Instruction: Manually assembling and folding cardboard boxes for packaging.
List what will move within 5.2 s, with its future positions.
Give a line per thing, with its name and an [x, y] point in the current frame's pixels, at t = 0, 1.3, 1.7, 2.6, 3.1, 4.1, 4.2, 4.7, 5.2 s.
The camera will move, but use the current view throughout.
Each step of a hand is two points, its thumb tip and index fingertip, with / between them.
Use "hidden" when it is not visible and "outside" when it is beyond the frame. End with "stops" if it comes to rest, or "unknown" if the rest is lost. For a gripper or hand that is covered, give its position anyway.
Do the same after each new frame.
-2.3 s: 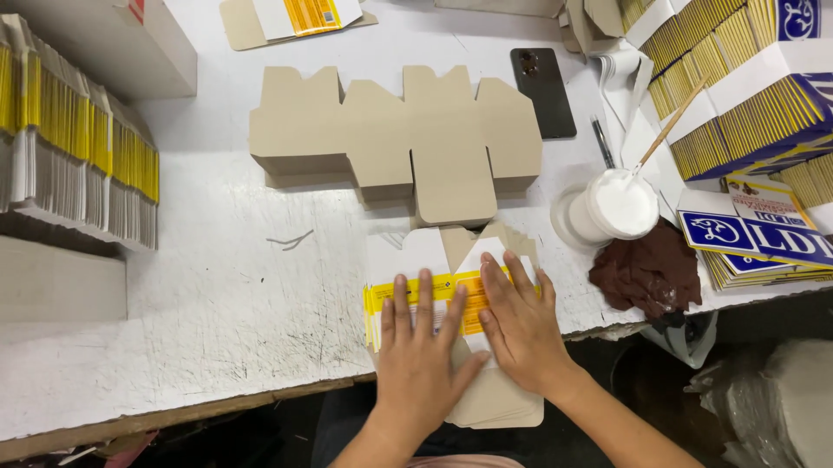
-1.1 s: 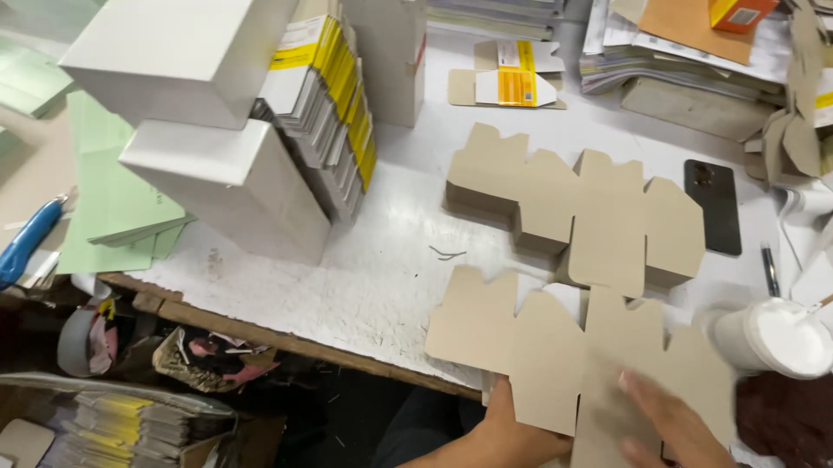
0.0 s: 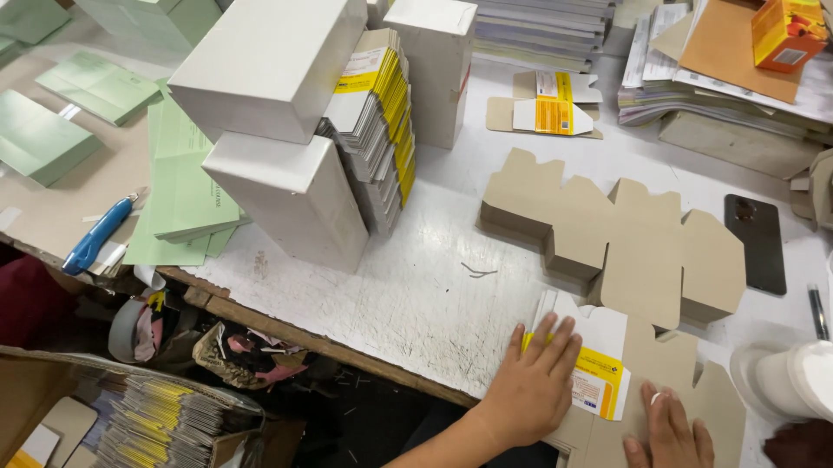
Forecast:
die-cut cardboard carton blank: [631, 387] [626, 394] [628, 392] [632, 392] [610, 381] [606, 391] [607, 388] hidden hidden
die-cut cardboard carton blank: [622, 234] [622, 234] [622, 234] [622, 234] [622, 234] [626, 230] [623, 228] [603, 389] [631, 393]
left hand: [570, 388]/[572, 338] [591, 405]/[585, 334] [595, 406]/[589, 335] [595, 403]/[588, 334] [597, 405]/[586, 337] [621, 445]/[628, 380] [619, 442]/[628, 379] [609, 409]/[604, 373] [544, 381]/[550, 318]
right hand: [631, 442]/[663, 396] [670, 409]/[659, 357] [653, 407]/[624, 374] [773, 462]/[785, 399] [629, 412]/[656, 364] [646, 323]/[671, 255] [640, 315]/[659, 237] outside/[632, 426] [638, 420]/[670, 371]

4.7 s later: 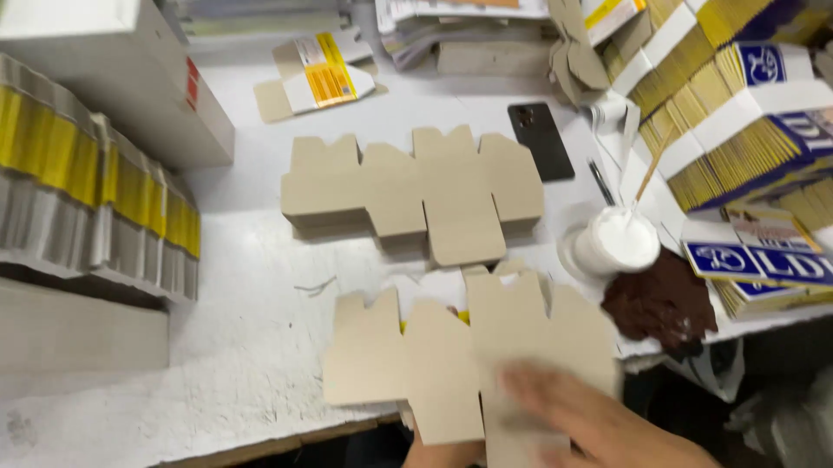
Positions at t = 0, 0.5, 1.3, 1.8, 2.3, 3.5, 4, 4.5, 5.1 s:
stack of folded yellow-and-white cartons: [469, 377] [488, 381] [488, 381] [488, 381] [481, 365] [488, 360] [487, 357] [487, 357] [500, 371]
die-cut cardboard carton blank: [475, 358] [500, 345] [499, 347] [505, 342] [481, 343] [487, 338] [486, 336] [487, 337] [500, 350]
left hand: [494, 362]/[481, 328] [427, 373]/[405, 312] [471, 372]/[446, 316] [471, 372]/[444, 317] [469, 374]/[445, 316] [521, 389]/[500, 328] [521, 387]/[500, 326] [523, 387]/[501, 326] [535, 400]/[515, 334]
right hand: [546, 432]/[511, 377] [518, 362]/[524, 306] [516, 346]/[489, 310] [631, 340]/[621, 283] [515, 354]/[516, 302] [642, 316]/[654, 270] [691, 334]/[722, 292] [686, 318]/[689, 316] [614, 356]/[675, 308]

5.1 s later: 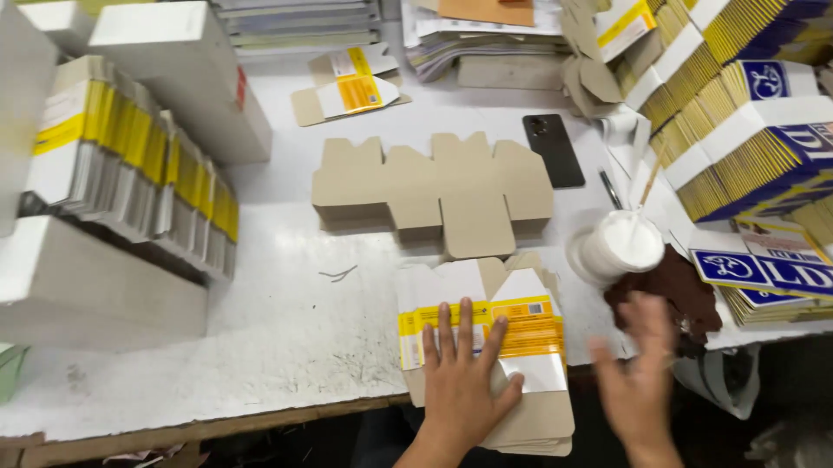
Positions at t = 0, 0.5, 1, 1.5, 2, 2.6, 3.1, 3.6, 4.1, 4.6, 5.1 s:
stack of folded yellow-and-white cartons: [485, 351] [486, 334] [495, 338] [470, 305] [456, 306] [465, 290] [490, 279] [458, 305] [418, 312] [411, 318] [410, 323]
left hand: [517, 378]/[500, 316] [448, 341]/[406, 303] [436, 360]/[432, 333] [400, 384]/[355, 296] [433, 345]/[429, 296] [445, 344]/[450, 310] [468, 326]/[450, 307] [451, 292]/[433, 252] [128, 338]/[118, 286] outside outside
right hand: [592, 341]/[650, 297] [519, 331]/[562, 283] [538, 346]/[558, 291] [504, 326]/[535, 266] [458, 341]/[460, 214] [461, 265]/[437, 170] [562, 241]/[567, 209] [477, 337]/[430, 280] [433, 355]/[405, 245] [425, 357]/[404, 227] [422, 354]/[405, 228]

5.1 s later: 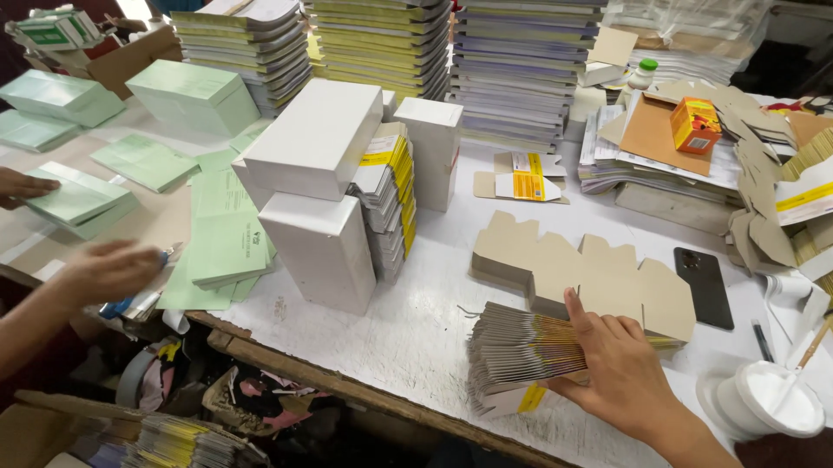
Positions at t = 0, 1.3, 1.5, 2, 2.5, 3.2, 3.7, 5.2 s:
stack of folded yellow-and-white cartons: [547, 354] [591, 343] [583, 344] [542, 352] [544, 344] [543, 343] [552, 375] [670, 401]
left hand: [45, 293]/[76, 278] [540, 354]/[527, 323] [526, 368]/[513, 330] [488, 340]/[477, 316] [500, 345]/[485, 317] [498, 379]/[482, 330] [526, 395]/[510, 354] [468, 234]/[465, 245]
right hand: [544, 386]/[571, 282] [625, 389]/[722, 342] [592, 406]/[658, 347] [591, 379]/[646, 347] [575, 397]/[650, 347] [583, 397]/[660, 358] [571, 408]/[604, 355] outside/[728, 463]

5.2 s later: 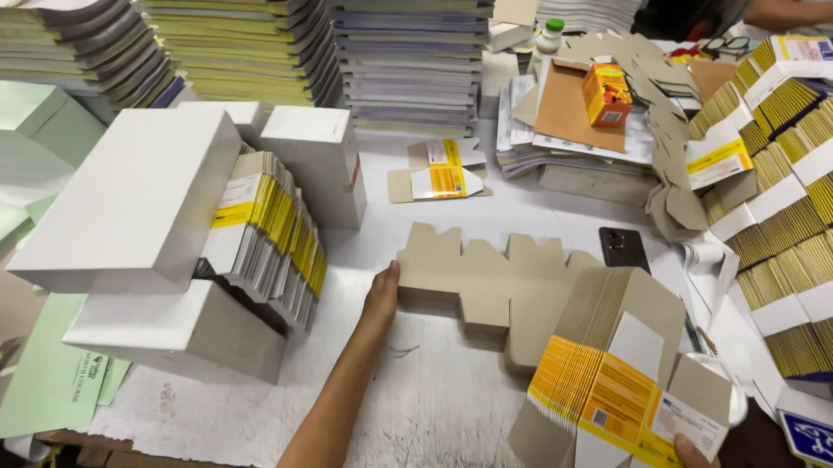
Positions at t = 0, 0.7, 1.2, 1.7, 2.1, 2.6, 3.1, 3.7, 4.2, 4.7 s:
stack of folded yellow-and-white cartons: [622, 383] [469, 153] [434, 190] stops
left hand: [392, 262]/[394, 267] [386, 287]/[387, 275] [376, 284]/[383, 271] [443, 202]/[433, 177] [449, 212]/[437, 185] stops
right hand: [680, 467]/[680, 436] [504, 162]/[512, 142] [456, 195]/[490, 177] [454, 199]/[491, 184] [456, 195]/[496, 185] [471, 151]/[491, 119] [506, 151]/[512, 148] [506, 155]/[507, 153] [486, 103]/[524, 61] [494, 108]/[531, 74]

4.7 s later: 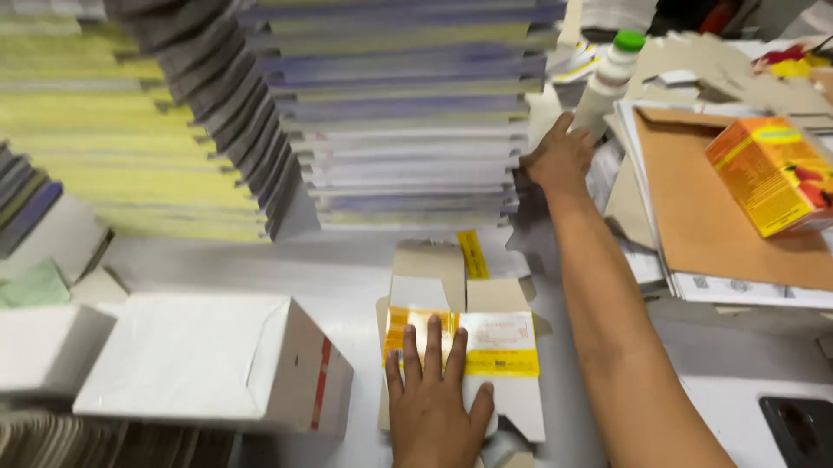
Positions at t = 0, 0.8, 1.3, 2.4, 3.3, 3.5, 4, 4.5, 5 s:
stack of folded yellow-and-white cartons: [461, 341] [456, 338] [458, 344] [426, 346] [432, 348] [433, 350] [435, 368] [442, 357] [437, 354]
white wrapped rectangular block: [547, 124] [567, 108] [592, 94] [515, 442] [488, 371] [481, 364] [462, 381] [473, 343] [467, 340]
left hand: [486, 388]/[458, 323] [482, 383]/[455, 322] [485, 390]/[456, 327] [483, 389]/[446, 333] [410, 390]/[410, 339] [412, 394]/[399, 335] [414, 390]/[354, 330] [401, 371]/[382, 327] [397, 363]/[381, 320]
right hand: [520, 165]/[575, 115] [547, 84]/[617, 52] [603, 10]/outside [518, 428]/[600, 354] [465, 383]/[515, 258] [470, 381]/[505, 247] [464, 412]/[473, 267] [556, 320]/[544, 318] [548, 323]/[573, 310]

